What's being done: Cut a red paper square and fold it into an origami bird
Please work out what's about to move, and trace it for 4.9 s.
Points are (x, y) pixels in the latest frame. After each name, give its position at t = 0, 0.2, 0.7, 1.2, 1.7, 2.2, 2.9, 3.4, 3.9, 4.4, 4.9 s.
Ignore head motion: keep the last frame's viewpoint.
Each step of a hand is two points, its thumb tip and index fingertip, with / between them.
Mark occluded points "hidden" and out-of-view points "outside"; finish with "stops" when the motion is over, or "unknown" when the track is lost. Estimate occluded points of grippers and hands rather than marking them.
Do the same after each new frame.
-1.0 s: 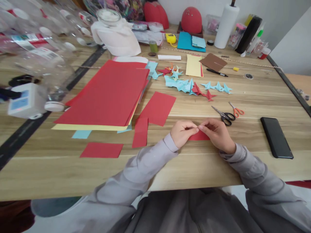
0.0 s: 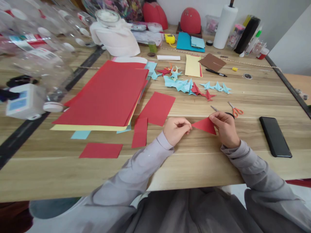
small folded red origami paper: (206, 126) (203, 128) (199, 127) (198, 132) (198, 125) (200, 121) (200, 123) (197, 122) (202, 124) (205, 128) (203, 129)
left hand: (191, 126)/(192, 131) (190, 121)/(190, 127) (200, 126)/(196, 131) (201, 127)/(199, 129) (197, 119)/(193, 125) (203, 130)/(198, 119) (204, 129)/(200, 119) (200, 128)/(196, 115) (203, 132)/(202, 116) (199, 119)/(199, 120) (201, 123)/(199, 120)
right hand: (209, 116)/(210, 119) (206, 118)/(208, 123) (201, 122)/(202, 129) (193, 133)/(198, 135) (200, 125)/(204, 125) (201, 121)/(205, 121) (200, 123)/(203, 125) (202, 121)/(204, 123) (202, 127)/(201, 121) (204, 126)/(199, 125) (198, 127)/(202, 122)

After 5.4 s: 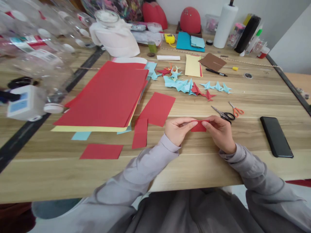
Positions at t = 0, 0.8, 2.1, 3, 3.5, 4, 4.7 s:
small folded red origami paper: (199, 126) (196, 126) (203, 124) (201, 128) (199, 115) stops
left hand: (199, 122)/(197, 120) (192, 116)/(197, 119) (204, 130)/(200, 123) (199, 124)/(200, 124) (193, 117)/(189, 117) (199, 117)/(192, 118) (201, 121)/(198, 130)
right hand: (202, 123)/(201, 124) (201, 123)/(201, 127) (209, 117)/(209, 121) (204, 122)/(204, 123) (204, 123)/(204, 121) (202, 124)/(208, 117) (200, 124)/(201, 127)

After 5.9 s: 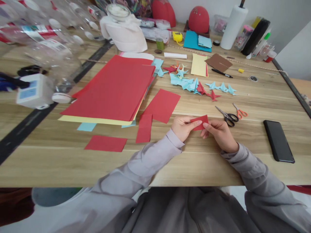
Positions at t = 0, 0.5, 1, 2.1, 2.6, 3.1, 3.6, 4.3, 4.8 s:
small folded red origami paper: (199, 122) (196, 128) (197, 129) (198, 127) (200, 128) (202, 117) (202, 118) (202, 118) (205, 116)
left hand: (204, 121)/(203, 120) (209, 129)/(205, 129) (203, 118)/(204, 125) (207, 125)/(199, 129) (204, 122)/(202, 115) (203, 122)/(202, 118) (206, 127)/(202, 116) (205, 127)/(202, 115) (200, 117)/(197, 114)
right hand: (203, 124)/(201, 133) (199, 132)/(200, 139) (198, 131)/(201, 137) (202, 126)/(208, 136) (205, 123)/(211, 135) (213, 115)/(209, 128) (211, 117)/(207, 126) (208, 120)/(208, 116) (208, 123)/(208, 120)

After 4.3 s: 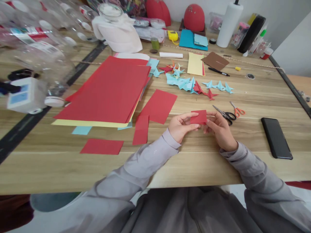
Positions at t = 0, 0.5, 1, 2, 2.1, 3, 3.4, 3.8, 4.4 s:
small folded red origami paper: (199, 117) (202, 115) (202, 119) (202, 119) (202, 119) (203, 121) stops
left hand: (202, 126)/(199, 115) (196, 117)/(194, 113) (202, 121)/(197, 120) (205, 128)/(200, 128) (206, 128)/(200, 129) (205, 130)/(203, 132) (207, 128)/(204, 131) (208, 131)/(204, 132) (207, 137)/(203, 133)
right hand: (205, 120)/(206, 115) (205, 122)/(205, 120) (203, 126)/(200, 121) (205, 121)/(206, 120) (206, 119)/(206, 120) (204, 119)/(210, 119) stops

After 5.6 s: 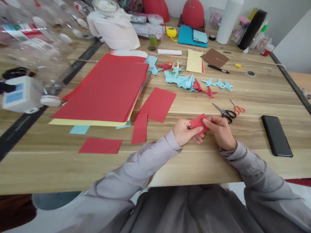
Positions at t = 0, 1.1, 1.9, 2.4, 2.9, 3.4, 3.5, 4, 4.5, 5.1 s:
small folded red origami paper: (199, 124) (204, 118) (202, 124) (200, 122) (197, 119) (201, 123) (201, 125) (201, 119) (200, 120) (200, 123)
left hand: (210, 129)/(204, 132) (204, 133)/(204, 127) (205, 124)/(199, 128) (204, 122)/(195, 126) (200, 117)/(191, 123) (202, 123)/(194, 128) (204, 126)/(197, 129) (204, 126)/(199, 128) (204, 126)/(198, 117) (202, 130)/(197, 120)
right hand: (203, 119)/(205, 129) (208, 113)/(212, 124) (198, 128)/(199, 129) (199, 128)/(198, 130) (200, 128)/(201, 131) (198, 126)/(202, 116) (197, 129)/(201, 118) (201, 125)/(204, 116) (199, 124)/(203, 119) (199, 127)/(203, 116)

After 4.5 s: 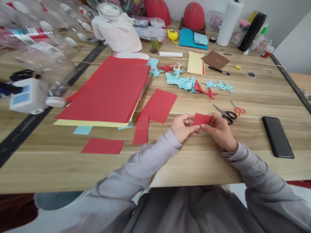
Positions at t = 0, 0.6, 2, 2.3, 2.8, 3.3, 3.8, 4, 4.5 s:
left hand: (205, 127)/(199, 118) (202, 131)/(198, 121) (203, 128)/(198, 116) (196, 124)/(194, 114) (204, 128)/(197, 120) (204, 129)/(198, 121) (199, 121)/(194, 115) (198, 120)/(195, 116) (197, 119)/(194, 116)
right hand: (200, 125)/(204, 120) (200, 128)/(203, 117) (203, 123)/(207, 113) (207, 118)/(209, 112) (202, 122)/(204, 122) (209, 113)/(207, 125) (199, 127)/(200, 126) (199, 127)/(200, 111) (200, 126)/(199, 112)

